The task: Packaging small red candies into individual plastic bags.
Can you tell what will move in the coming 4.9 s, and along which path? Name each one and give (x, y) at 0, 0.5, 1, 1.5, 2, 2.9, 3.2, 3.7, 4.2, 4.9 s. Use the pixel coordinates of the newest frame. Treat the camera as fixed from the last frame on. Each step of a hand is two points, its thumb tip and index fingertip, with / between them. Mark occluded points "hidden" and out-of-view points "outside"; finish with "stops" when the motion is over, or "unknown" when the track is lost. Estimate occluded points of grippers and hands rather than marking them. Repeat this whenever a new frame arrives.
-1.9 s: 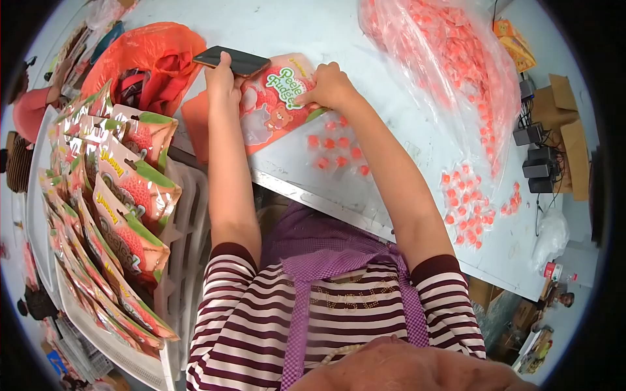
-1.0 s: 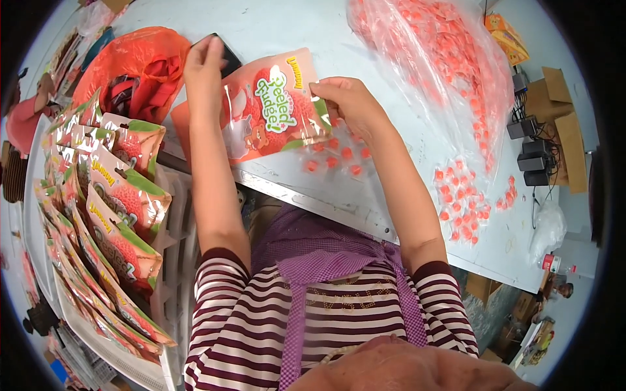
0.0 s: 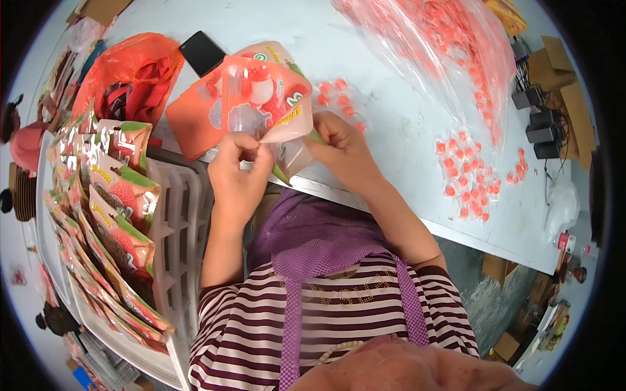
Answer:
pink Peeled Fudge pouch: (266, 106) (266, 152) (234, 148) (232, 149) (231, 150) (230, 152) (228, 152) (225, 152) (223, 153) (233, 149)
left hand: (261, 144)/(251, 146) (276, 209)/(276, 190) (247, 172)/(238, 163) (242, 174)/(230, 165) (242, 176)/(232, 167) (240, 178)/(229, 168) (239, 179)/(227, 171) (236, 179)/(224, 170) (227, 178)/(219, 167) (235, 174)/(228, 163)
right hand: (303, 146)/(327, 148) (309, 183)/(331, 180) (349, 161)/(352, 140) (340, 145)/(340, 125) (342, 118)/(338, 98) (324, 135)/(322, 120) (307, 124)/(306, 110) (345, 108)/(342, 92) (484, 160)/(486, 150) (450, 169)/(457, 152)

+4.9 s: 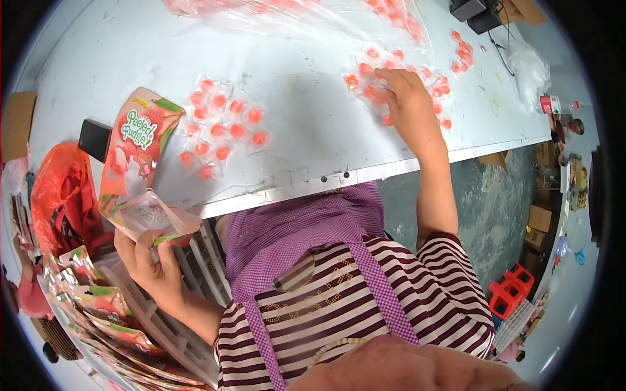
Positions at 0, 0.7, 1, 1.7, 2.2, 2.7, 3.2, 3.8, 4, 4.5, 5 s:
pink Peeled Fudge pouch: (149, 217) (152, 209) (158, 208) (170, 212) (186, 173) (189, 157) (195, 166) (197, 179) (200, 187) (192, 208) (126, 204)
handful of wrapped red candies: (220, 143) (220, 143) (220, 143) (220, 143) (245, 138) (227, 110) (229, 118) (212, 141) hidden hidden hidden
handful of wrapped red candies: (209, 100) (209, 100) (209, 100) (209, 100) (209, 100) (209, 100) (209, 100) (209, 100) (209, 100) (209, 100) (208, 140)
left hand: (163, 236)/(152, 231) (164, 229)/(153, 225) (166, 229)/(156, 225) (185, 229)/(171, 224) (217, 179)/(207, 165) (231, 155)/(221, 139) (228, 145)/(217, 142) (221, 161)/(209, 154) (222, 170)/(213, 163) (190, 205)/(188, 197) (111, 226)/(115, 237)
right hand: (378, 97)/(375, 75) (337, 106)/(324, 84) (359, 78)/(351, 63) (267, 155)/(238, 106) (256, 139)/(254, 125) (222, 81)/(216, 93) (225, 115)/(222, 110) (204, 153)/(208, 131) (177, 157)/(198, 135) (226, 238)/(202, 203) (214, 154)/(184, 118)

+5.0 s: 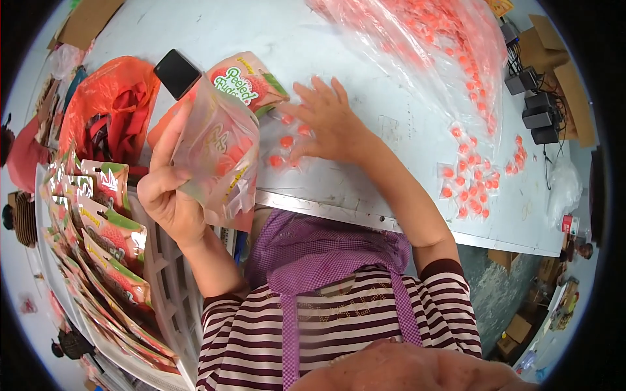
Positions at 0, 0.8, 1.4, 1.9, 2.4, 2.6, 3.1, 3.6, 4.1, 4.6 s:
pink Peeled Fudge pouch: (219, 154) (292, 154) (293, 161) (296, 168) (294, 174) (259, 153) (231, 157) (300, 177) (311, 185) (331, 204)
handful of wrapped red candies: (291, 137) (379, 98) (328, 119) (320, 141) hidden hidden hidden hidden hidden hidden
small bunch of wrapped red candies: hidden hidden hidden hidden hidden hidden (303, 134) (322, 136) (313, 169) hidden
left hand: (192, 166)/(183, 179) (293, 160)/(291, 150) (307, 139)/(304, 134) (304, 156)/(294, 150) (289, 169)/(284, 165) (221, 170)/(203, 127) (193, 179)/(187, 177) (306, 167)/(301, 150) (301, 192)/(301, 190) (304, 205)/(307, 208)
right hand: (295, 153)/(286, 106) (374, 77)/(365, 90) (337, 110)/(327, 102) (350, 152)/(316, 132) (295, 202)/(258, 112) (301, 158)/(290, 77) (298, 150)/(299, 138) (352, 150)/(322, 102) (329, 237)/(327, 202) (403, 158)/(397, 89)

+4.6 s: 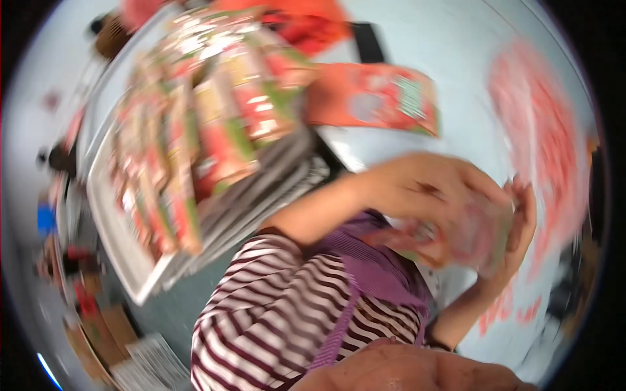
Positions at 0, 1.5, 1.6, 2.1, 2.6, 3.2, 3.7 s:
pink Peeled Fudge pouch: (452, 235) (416, 183) (421, 190) (384, 232) (374, 236) (378, 237) (346, 257)
left hand: (452, 223)/(444, 226) (398, 200)/(393, 176) (401, 207)/(399, 182) (378, 238)/(378, 229) (361, 248)/(370, 237) (355, 250)/(361, 238) (315, 275)/(329, 227)
right hand: (506, 238)/(521, 197) (473, 164)/(470, 162) (472, 170)/(469, 167) (426, 216)/(423, 205) (407, 234)/(402, 231) (418, 235)/(420, 228) (455, 229)/(456, 204)

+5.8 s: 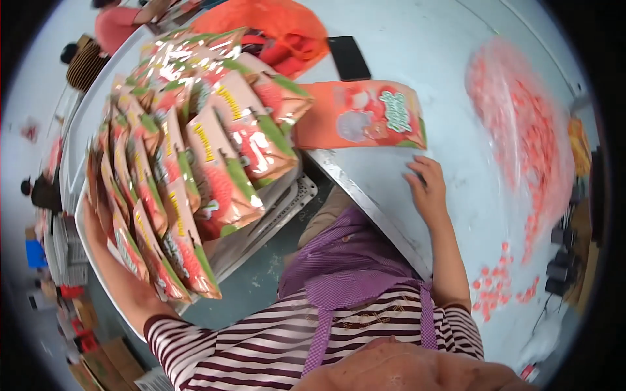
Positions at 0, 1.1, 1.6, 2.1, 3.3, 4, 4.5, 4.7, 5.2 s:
black smartphone with gold case: (348, 59) (348, 59) (348, 59) (342, 51) (402, 155) (328, 232) (277, 268) (279, 275) (275, 292)
left hand: (87, 201)/(86, 192) outside (412, 173)/(402, 112) (361, 69)/(326, 37) (353, 135)/(425, 142) (325, 247)/(335, 215) (283, 276)/(272, 266) (281, 295)/(270, 272) (272, 321)/(269, 282)
right hand: (409, 177)/(410, 166) (394, 173)/(399, 164) (390, 175)/(393, 165) (390, 178)/(394, 168) (420, 174)/(421, 149) (432, 160)/(421, 147) (353, 234)/(342, 215) (303, 248)/(294, 237) (292, 276)/(289, 273)

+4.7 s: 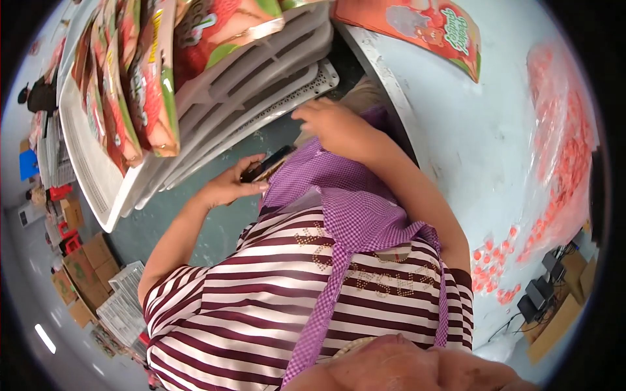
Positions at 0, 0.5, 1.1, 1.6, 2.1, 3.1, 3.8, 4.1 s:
black smartphone with gold case: (268, 165) (259, 184) (254, 174) (256, 181) hidden hidden hidden hidden
pink Peeled Fudge pouch: (416, 24) (416, 24) (416, 24) (416, 24) (416, 24) (416, 28) (429, 52) (433, 54)
left hand: (265, 189)/(259, 160) (247, 219)/(255, 171) (257, 190)/(264, 158) (247, 210)/(263, 162) (265, 169)/(273, 152) (418, 87)/(435, 66) (418, 87)/(435, 68) (422, 87)/(438, 60)
right hand: (306, 135)/(298, 121) (284, 167)/(281, 163) (273, 170)/(272, 166) (277, 166)/(279, 160) (274, 162)/(273, 158) (426, 91)/(449, 67) (468, 91)/(468, 95) (466, 90)/(468, 104)

